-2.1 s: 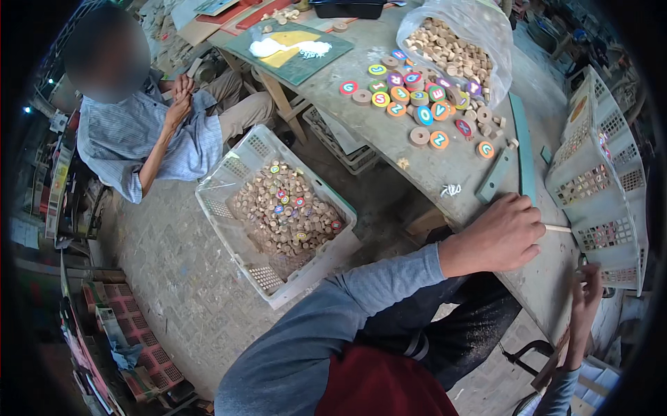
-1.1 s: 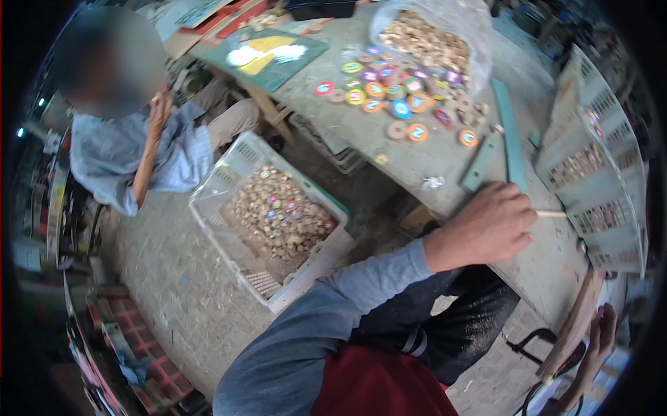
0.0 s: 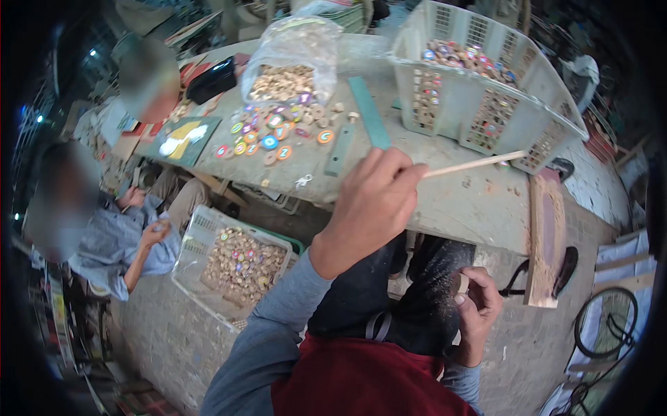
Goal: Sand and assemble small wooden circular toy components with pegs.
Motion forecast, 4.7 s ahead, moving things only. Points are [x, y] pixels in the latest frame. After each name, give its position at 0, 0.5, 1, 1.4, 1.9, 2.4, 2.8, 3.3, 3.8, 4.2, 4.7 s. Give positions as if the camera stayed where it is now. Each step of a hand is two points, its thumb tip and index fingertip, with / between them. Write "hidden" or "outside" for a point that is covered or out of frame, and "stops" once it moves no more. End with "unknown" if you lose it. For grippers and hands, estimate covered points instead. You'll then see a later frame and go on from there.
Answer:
thin wooden stick: [429, 174] [150, 232] [161, 270] [151, 249] stops
wooden disc with a center hole: [462, 284] [439, 271] [425, 264] [435, 263] [487, 255] [531, 245] [560, 236] [549, 202] [547, 197] [554, 217] [554, 234]
left hand: [400, 186]/[412, 165] [148, 231]/[144, 227] [157, 268]/[158, 261] [166, 254]/[167, 247] [401, 158]/[400, 145] [431, 183]/[428, 162] [413, 182]/[418, 164] [410, 180]/[415, 163] [409, 183]/[411, 164] [415, 186]/[418, 166] [415, 184]/[420, 167]
right hand: [452, 299]/[462, 274] [438, 282]/[442, 258] [426, 274]/[428, 250] [435, 274]/[439, 250] [558, 267]/[569, 236] [578, 259]/[585, 233] [559, 245]/[561, 227] [548, 216]/[544, 196] [548, 210]/[546, 193] [554, 227]/[552, 209] [554, 242]/[553, 225]

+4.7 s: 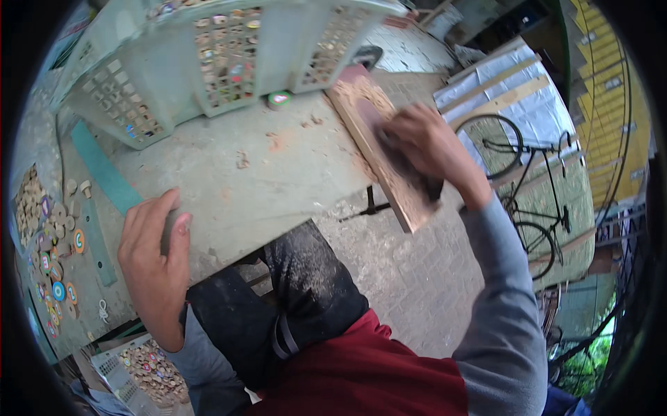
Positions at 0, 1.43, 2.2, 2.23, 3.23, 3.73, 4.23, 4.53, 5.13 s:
wooden disc with a center hole: [388, 135] [402, 146] [260, 110] [253, 108] [394, 101] [401, 129] [362, 110] [394, 153] [371, 121]
left hand: [180, 219]/[171, 194] [168, 217]/[166, 195] [107, 225]/[103, 198] [110, 223]/[107, 197] [129, 224]/[126, 202] [134, 221]/[130, 195] [132, 218]/[129, 197] [138, 212]/[134, 191] [136, 208]/[132, 190]
right hand: [393, 143]/[381, 126] [403, 153]/[389, 139] [237, 126]/[226, 113] [256, 115]/[246, 103] [396, 111]/[384, 92] [411, 137]/[400, 115] [372, 124]/[360, 107] [399, 155]/[390, 141] [379, 132]/[373, 120]

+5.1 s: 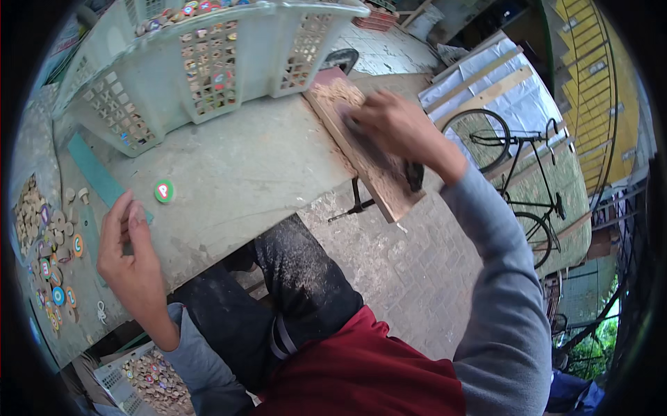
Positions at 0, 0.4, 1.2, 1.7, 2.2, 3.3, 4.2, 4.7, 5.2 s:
wooden disc with a center hole: [352, 120] [378, 159] [342, 108] [323, 231] [215, 367] hidden hidden hidden hidden
green disc with letter P: [164, 191] [164, 191] [164, 191] [164, 191] [164, 191] hidden [83, 269] [85, 276] [85, 276]
left hand: [133, 209]/[128, 193] [133, 213]/[129, 195] [127, 207]/[122, 193] [230, 318]/[198, 292] [228, 372]/[199, 364] [218, 307]/[207, 291] [271, 282]/[264, 259] [265, 280]/[262, 259] [264, 280]/[258, 259]
right hand: [360, 130]/[354, 119] [382, 160]/[373, 146] [350, 119]/[336, 105] [332, 249]/[313, 194] [217, 353]/[178, 353] [173, 181]/[160, 176] [90, 276]/[75, 272] [34, 205]/[35, 201] [42, 217]/[43, 204]

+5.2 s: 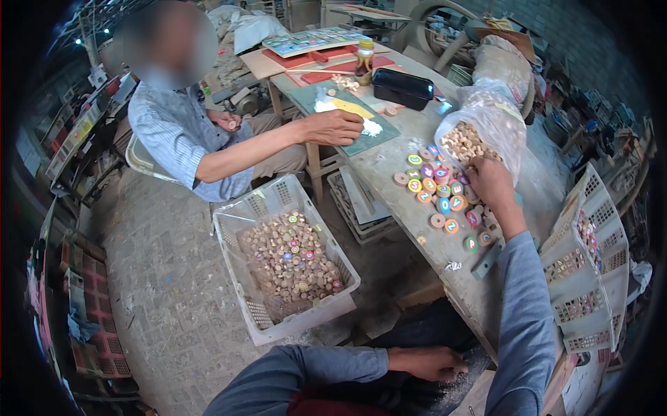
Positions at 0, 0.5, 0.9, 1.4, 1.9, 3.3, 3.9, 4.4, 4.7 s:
wooden disc with a center hole: hidden hidden hidden [458, 361] [460, 361] hidden [373, 249] [388, 253] [385, 251]
small wooden peg with a round head: hidden hidden hidden [486, 162] [402, 127] [395, 128] [398, 247] stops
left hand: [453, 378]/[466, 370] [453, 377]/[466, 368] [454, 377]/[465, 369] [456, 370]/[464, 358] [456, 368]/[469, 358] [421, 344]/[437, 333] [359, 264]/[367, 230] [376, 268]/[383, 232] [375, 265]/[380, 230]
right hand: [470, 171]/[474, 169] [500, 151]/[498, 145] [498, 158]/[494, 148] [486, 174]/[481, 165] [404, 131]/[400, 126] [406, 127]/[399, 125] [408, 252]/[397, 230] [415, 257]/[404, 238] [409, 261]/[403, 238]

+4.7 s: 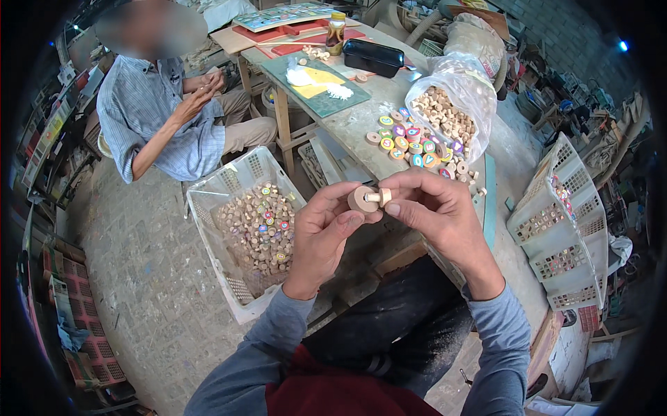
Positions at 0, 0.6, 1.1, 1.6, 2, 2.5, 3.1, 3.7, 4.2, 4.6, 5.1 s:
wooden disc with a center hole: [364, 200] [369, 207] [367, 208] [372, 209] [381, 208] [386, 220] [391, 233] [381, 216] [364, 216] [348, 215] [336, 209]
small wooden peg with a round head: [380, 198] [387, 206] [382, 207] [385, 207] [385, 196] [390, 207] [396, 221] [390, 206] [370, 205] [352, 205] [340, 197]
left hand: [355, 214]/[358, 180] [362, 223]/[361, 189] [368, 225]/[362, 194] [372, 228]/[368, 200] [373, 213]/[373, 194] [382, 231]/[376, 210] [390, 245]/[380, 220] [388, 229]/[370, 205] [368, 229]/[357, 211] [352, 225]/[335, 202] [347, 219]/[321, 200]
right hand: [389, 207]/[381, 185] [399, 215]/[387, 198] [391, 219]/[387, 202] [391, 212]/[385, 199] [385, 225]/[386, 175] [389, 229]/[393, 193] [386, 239]/[397, 207] [381, 224]/[395, 193] [363, 223]/[366, 189] [352, 222]/[351, 190] [372, 211]/[361, 206]

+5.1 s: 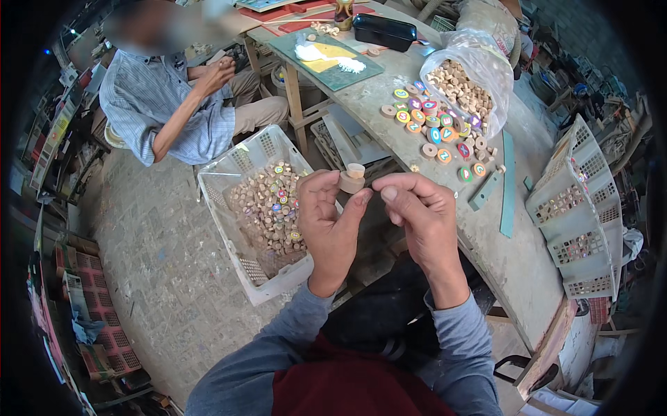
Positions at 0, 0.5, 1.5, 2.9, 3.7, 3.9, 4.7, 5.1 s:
wooden disc with a center hole: [351, 183] [363, 186] [418, 226] [424, 218] hidden hidden hidden hidden
small wooden peg with a round head: [355, 171] [367, 173] [425, 217] [431, 207] hidden hidden hidden hidden
left hand: [363, 194]/[336, 174] [370, 198]/[348, 176] [421, 236]/[408, 194] [423, 227]/[417, 201] [330, 209]/[328, 193] [295, 214]/[291, 201] [460, 176]/[466, 168] [456, 178]/[462, 166]
right hand: [390, 184]/[378, 179] [393, 198]/[382, 190] [416, 233]/[424, 203] [424, 234]/[456, 196] [504, 261]/[510, 249] [507, 256]/[510, 246] [505, 259]/[506, 253] [505, 257]/[507, 252]

